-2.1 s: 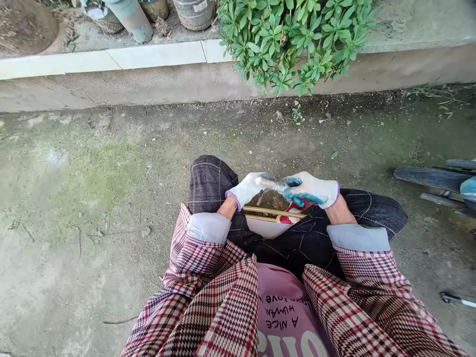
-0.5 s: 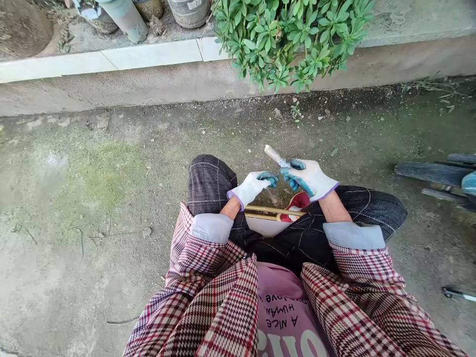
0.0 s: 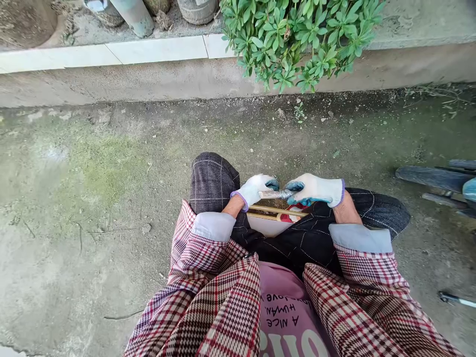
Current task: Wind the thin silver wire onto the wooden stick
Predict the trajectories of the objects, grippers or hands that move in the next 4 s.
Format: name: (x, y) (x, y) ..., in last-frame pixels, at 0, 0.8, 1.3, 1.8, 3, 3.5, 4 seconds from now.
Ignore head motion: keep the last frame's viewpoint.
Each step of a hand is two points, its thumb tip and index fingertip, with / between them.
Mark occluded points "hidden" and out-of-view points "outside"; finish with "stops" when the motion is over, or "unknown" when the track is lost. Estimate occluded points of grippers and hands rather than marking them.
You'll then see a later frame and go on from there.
thick wooden stick with wire coil: (286, 194) (303, 165) (309, 162) (344, 151) (437, 175) hidden hidden
thinner wooden stick: hidden (269, 173) (277, 181) (266, 176) (281, 187) (278, 181) (268, 171)
thin silver wire: (284, 194) (300, 161) (306, 158) (342, 153) (442, 172) (473, 213) (388, 211)
left hand: (276, 192)/(277, 191) (266, 167)/(268, 160) (282, 180)/(278, 174) (274, 166)/(274, 157) (287, 186)/(301, 166) (294, 193)/(276, 156) (284, 178)/(259, 146)
right hand: (289, 202)/(289, 199) (304, 167)/(294, 176) (307, 164)/(304, 168) (352, 165)/(319, 169) outside/(389, 189) unknown

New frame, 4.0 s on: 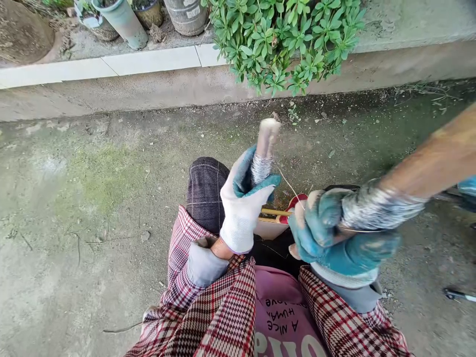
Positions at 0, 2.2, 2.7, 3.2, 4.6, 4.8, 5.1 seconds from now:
thick wooden stick with wire coil: hidden hidden hidden hidden (296, 162) (278, 203) (279, 175)
thinner wooden stick: (260, 174) (240, 175) (241, 167) (249, 151) stops
thin silver wire: (376, 207) (341, 151) (333, 161) (381, 116) (293, 157) (278, 203) (278, 175)
left hand: (275, 179)/(250, 150) (242, 164)/(242, 172) (235, 154)/(233, 158) (225, 139)/(221, 134) (272, 182)/(274, 181) (269, 186)/(271, 185) (269, 179)/(270, 182)

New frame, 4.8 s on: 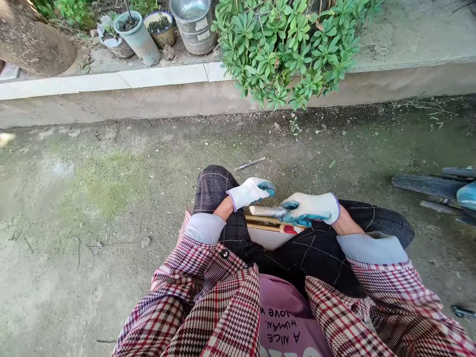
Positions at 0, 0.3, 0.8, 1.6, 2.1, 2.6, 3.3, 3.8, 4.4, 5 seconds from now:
thick wooden stick with wire coil: (279, 212) (281, 184) (280, 198) (281, 201) (286, 173) (279, 202) (283, 187) (281, 190) (280, 204) (284, 181)
thin silver wire: (279, 212) (279, 184) (280, 198) (280, 201) (284, 171) (276, 202) (282, 186) (278, 190) (279, 204) (283, 180)
right hand: (286, 220)/(289, 218) (281, 193)/(289, 193) (283, 206)/(283, 204) (285, 208)/(287, 205) (283, 182)/(287, 183) (283, 208)/(287, 207) (283, 196)/(285, 195) (282, 197)/(284, 196) (285, 211)/(290, 209) (283, 190)/(284, 189)

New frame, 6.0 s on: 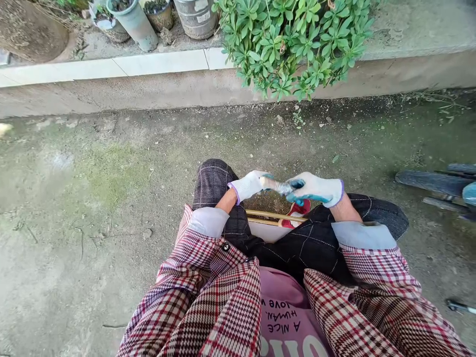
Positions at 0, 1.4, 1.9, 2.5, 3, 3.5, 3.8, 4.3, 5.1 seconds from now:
thick wooden stick with wire coil: (285, 188) (281, 202) (284, 187) (287, 169) (289, 170) (289, 181) (308, 174) (311, 187) (320, 214)
thinner wooden stick: hidden hidden (265, 196) (271, 185) (260, 182) (268, 178) (274, 173) (303, 164) (308, 186)
thin silver wire: (284, 188) (278, 203) (282, 187) (284, 165) (287, 167) (287, 181) (307, 174) (325, 179) (321, 215)
left hand: (272, 186)/(273, 186) (275, 191)/(264, 192) (275, 192)/(273, 193) (276, 175)/(278, 178) (268, 161)/(269, 164) (270, 160)/(276, 165) (274, 165)/(276, 169) (289, 182)/(290, 174) (301, 200)/(292, 170)
right hand: (286, 199)/(287, 197) (287, 208)/(294, 206) (284, 195)/(286, 194) (282, 175)/(288, 174) (287, 177)/(293, 174) (288, 193)/(295, 185) (307, 188)/(302, 183) unknown

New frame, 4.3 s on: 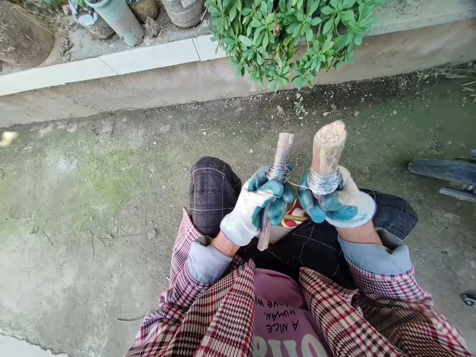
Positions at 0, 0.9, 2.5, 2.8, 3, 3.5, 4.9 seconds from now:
thick wooden stick with wire coil: (310, 188) (319, 220) (362, 205) (382, 179) (392, 166) (422, 127) hidden
thinner wooden stick: (274, 190) (277, 192) (247, 201) (236, 185) (234, 186) hidden (250, 174)
thin silver wire: (324, 181) (319, 222) (359, 205) outside (353, 161) (427, 122) (281, 191)
left hand: (283, 186)/(286, 175) (295, 208)/(286, 172) (240, 173)/(261, 167) (234, 163)/(242, 160) (235, 163)/(241, 161) (239, 154)/(242, 148) (271, 189)/(275, 184)

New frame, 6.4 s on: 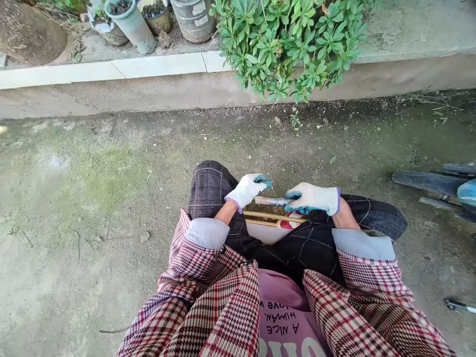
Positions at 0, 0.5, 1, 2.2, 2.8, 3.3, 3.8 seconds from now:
thick wooden stick with wire coil: (280, 202) (293, 168) (281, 198) (281, 191) (280, 200) (283, 187) (281, 195)
thin silver wire: (279, 202) (291, 165) (279, 198) (279, 191) (279, 200) (281, 187) (280, 195)
right hand: (287, 209)/(294, 209) (289, 173)/(292, 176) (285, 203)/(289, 202) (286, 198)/(291, 199) (287, 206)/(291, 206) (285, 194)/(288, 193) (286, 203)/(290, 203)

